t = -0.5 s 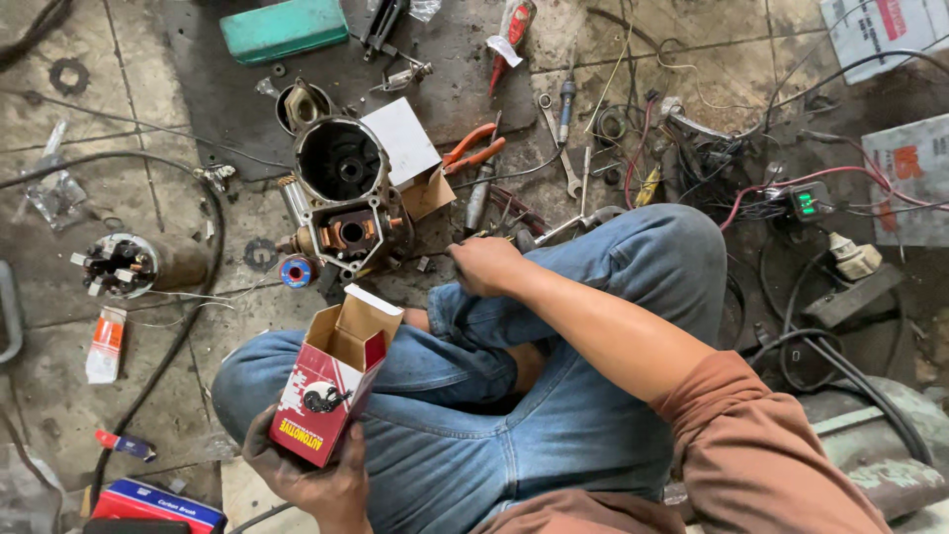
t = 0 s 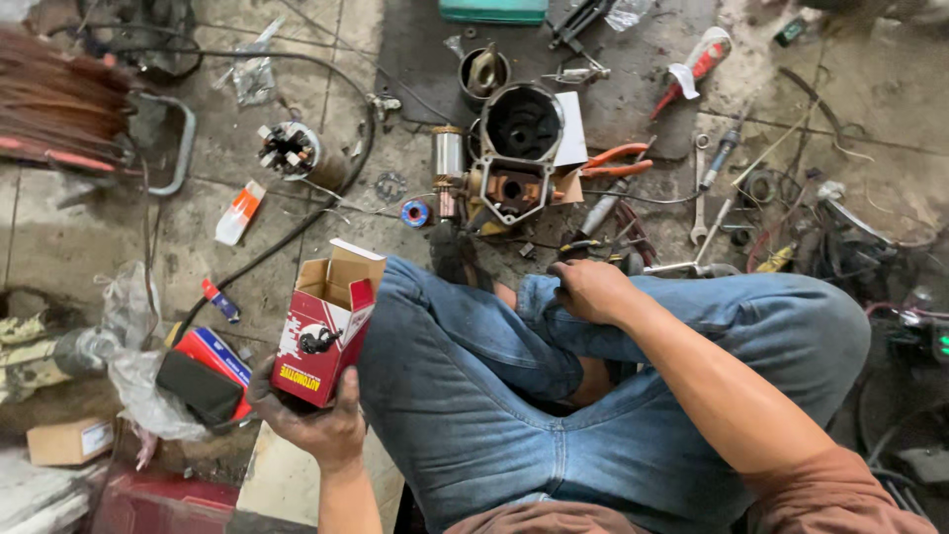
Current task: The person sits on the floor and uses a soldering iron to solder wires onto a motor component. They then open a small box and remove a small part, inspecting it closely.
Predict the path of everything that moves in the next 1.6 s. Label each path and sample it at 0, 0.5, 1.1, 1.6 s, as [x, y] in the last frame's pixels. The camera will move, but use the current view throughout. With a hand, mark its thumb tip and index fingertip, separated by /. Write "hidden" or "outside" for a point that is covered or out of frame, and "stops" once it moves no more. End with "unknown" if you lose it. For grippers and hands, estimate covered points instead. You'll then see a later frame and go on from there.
small red automotive cardboard box: [325, 329] [386, 328] [443, 338] [486, 302]
left hand: [352, 371]/[279, 362] [404, 372]/[332, 350] [451, 386]/[390, 345] [466, 369]/[412, 301]
right hand: [561, 296]/[556, 274] [557, 304]/[554, 279] [546, 277]/[535, 272] [568, 257]/[546, 255]

